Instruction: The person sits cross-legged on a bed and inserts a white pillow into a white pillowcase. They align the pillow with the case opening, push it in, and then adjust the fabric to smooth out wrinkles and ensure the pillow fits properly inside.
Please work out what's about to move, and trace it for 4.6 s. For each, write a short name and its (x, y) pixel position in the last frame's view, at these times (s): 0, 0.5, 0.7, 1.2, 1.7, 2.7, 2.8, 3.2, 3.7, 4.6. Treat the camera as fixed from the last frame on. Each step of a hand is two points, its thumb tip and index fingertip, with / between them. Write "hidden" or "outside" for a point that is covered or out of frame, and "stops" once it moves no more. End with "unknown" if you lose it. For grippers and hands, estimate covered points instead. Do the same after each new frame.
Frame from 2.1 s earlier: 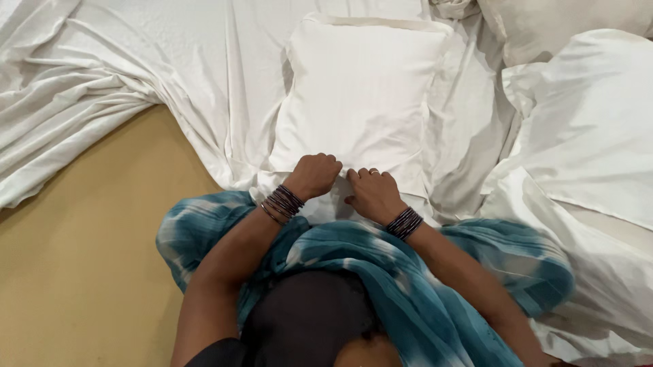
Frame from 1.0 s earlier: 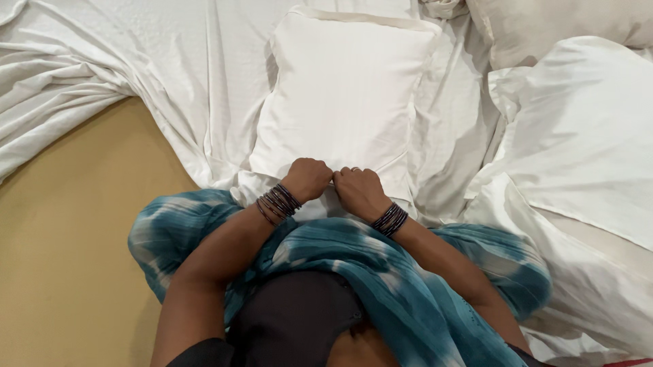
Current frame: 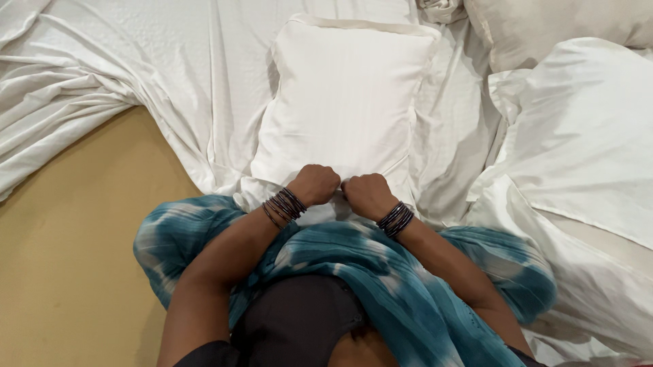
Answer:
left hand: (330, 187)/(325, 190) (311, 184)/(313, 183) (282, 166)/(283, 167) (272, 167)/(270, 170) (273, 170)/(272, 174) (331, 199)/(322, 174) (335, 203)/(329, 177) (341, 195)/(336, 184) (333, 195)/(338, 194) (287, 159)/(288, 156)
right hand: (349, 194)/(353, 195) (354, 191)/(359, 195) (358, 192)/(361, 197) (352, 198)/(361, 197) (385, 186)/(386, 187) (372, 198)/(374, 199) (368, 203)/(369, 205) (354, 205)/(365, 199) (348, 200)/(356, 201) (338, 191)/(337, 188)

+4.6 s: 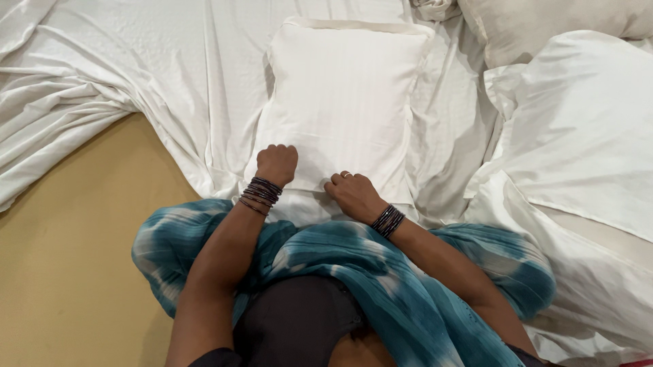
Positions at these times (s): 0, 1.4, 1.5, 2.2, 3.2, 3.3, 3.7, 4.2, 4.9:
left hand: (286, 164)/(286, 160) (255, 154)/(254, 156) (255, 157)/(249, 155) (262, 168)/(262, 167) (297, 145)/(288, 145) (297, 145)/(289, 143) (348, 174)/(346, 149) (357, 202)/(354, 185) (352, 193)/(347, 194)
right hand: (336, 193)/(335, 190) (342, 196)/(339, 196) (342, 195)/(340, 194) (344, 196)/(343, 197) (392, 167)/(394, 167) (393, 167)/(394, 168) (384, 175)/(385, 173) (405, 159)/(409, 158) (398, 172)/(399, 172)

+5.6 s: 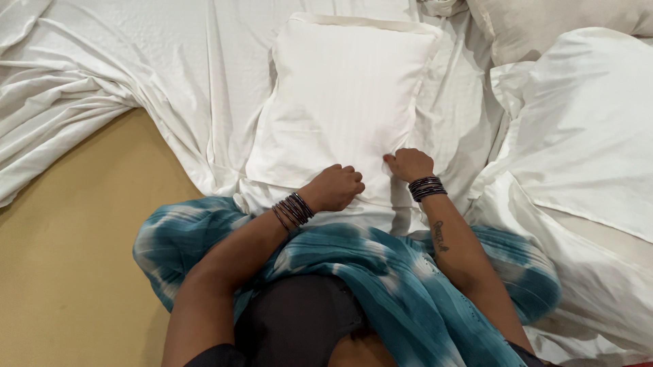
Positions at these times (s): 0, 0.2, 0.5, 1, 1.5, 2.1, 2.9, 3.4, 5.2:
white pillow in white pillowcase: (344, 115) (343, 116) (344, 114) (343, 114) (342, 115) (343, 112) (341, 109) (349, 110) (628, 116)
left hand: (350, 193)/(350, 192) (343, 189)/(350, 182) (342, 194)/(341, 194) (341, 194)/(339, 195) (338, 195)/(337, 196) (341, 171)/(333, 166) (296, 131)/(276, 127) (301, 127)/(278, 105) (332, 165)/(335, 138)
right hand: (386, 156)/(399, 165) (389, 159)/(396, 165) (387, 161)/(397, 167) (362, 168)/(361, 161) (347, 206)/(349, 182) (362, 162)/(374, 157) (377, 143)/(388, 130) (387, 149)/(400, 126) outside

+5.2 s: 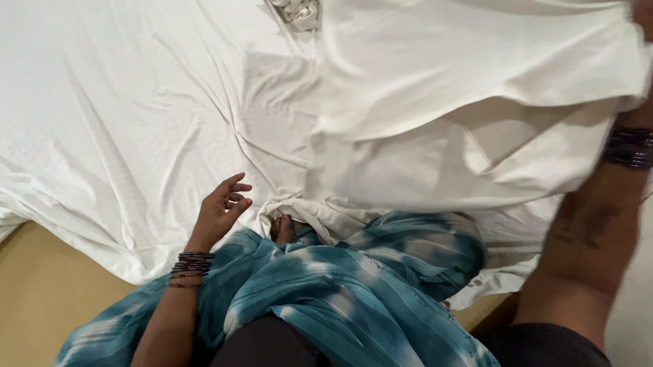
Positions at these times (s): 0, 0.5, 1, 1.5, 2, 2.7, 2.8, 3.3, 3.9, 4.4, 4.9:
white pillow in white pillowcase: (474, 71) (493, 77) (510, 82) (501, 81) (501, 81) (478, 89) (484, 90) (493, 90) (452, 67) stops
left hand: (249, 202)/(243, 174) (259, 209)/(257, 185) (259, 211)/(257, 189) (256, 214)/(255, 191) (265, 221)/(273, 201) (287, 250)/(290, 239) (286, 250)/(288, 240) (278, 246)/(277, 239) (263, 234)/(265, 217) (238, 199)/(241, 185) (236, 194)/(234, 173)

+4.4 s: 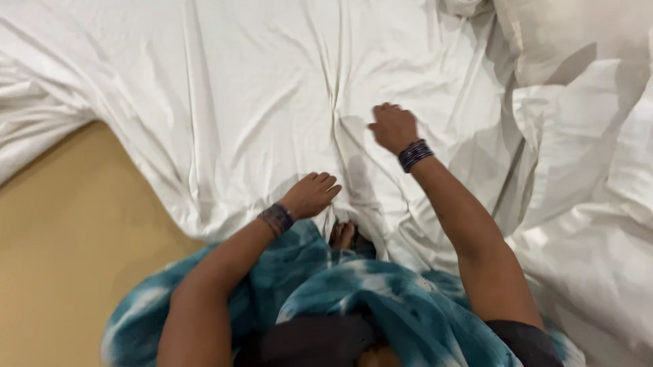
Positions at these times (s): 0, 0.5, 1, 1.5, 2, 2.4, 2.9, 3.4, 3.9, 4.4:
bare cream pillow: (573, 31) (573, 31) outside (456, 33) (354, 130) (360, 133) stops
cream pillowcase: (464, 6) (464, 6) (464, 6) (464, 6) (464, 6) (464, 6) outside outside (399, 47) (465, 161)
left hand: (327, 201)/(336, 188) (327, 194)/(332, 170) (326, 194)/(331, 170) (321, 184)/(326, 161) (319, 171)/(319, 149) (307, 189)/(307, 168) (288, 190)/(288, 172) (316, 157)/(314, 138) (319, 187)/(316, 174) (383, 185)/(379, 162)
right hand: (369, 126)/(378, 119) (483, 71)/(497, 59) (544, 56)/(542, 56) (396, 103)/(395, 108) (319, 255)/(295, 249) (371, 50)/(372, 35) (404, 16)/outside (378, 4)/outside (490, 56)/(496, 51) (608, 163)/(595, 156)

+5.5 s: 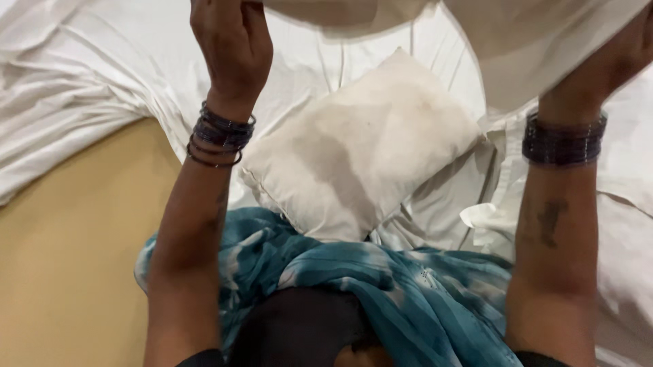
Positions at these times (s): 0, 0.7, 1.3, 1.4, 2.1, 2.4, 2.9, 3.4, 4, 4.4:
cream pillowcase: (500, 31) (356, 141) (351, 140) (343, 138) (349, 155) (297, 163) (279, 198) (392, 97) (402, 106) (384, 116)
left hand: (251, 1)/outside (307, 170)/(309, 147) (370, 230)/(367, 180) (379, 226)/(367, 171) (317, 232)/(338, 219) (224, 199)/(242, 169) (155, 121)/(163, 89) (372, 83)/(385, 37) (362, 151)/(351, 124) (345, 160)/(336, 141)

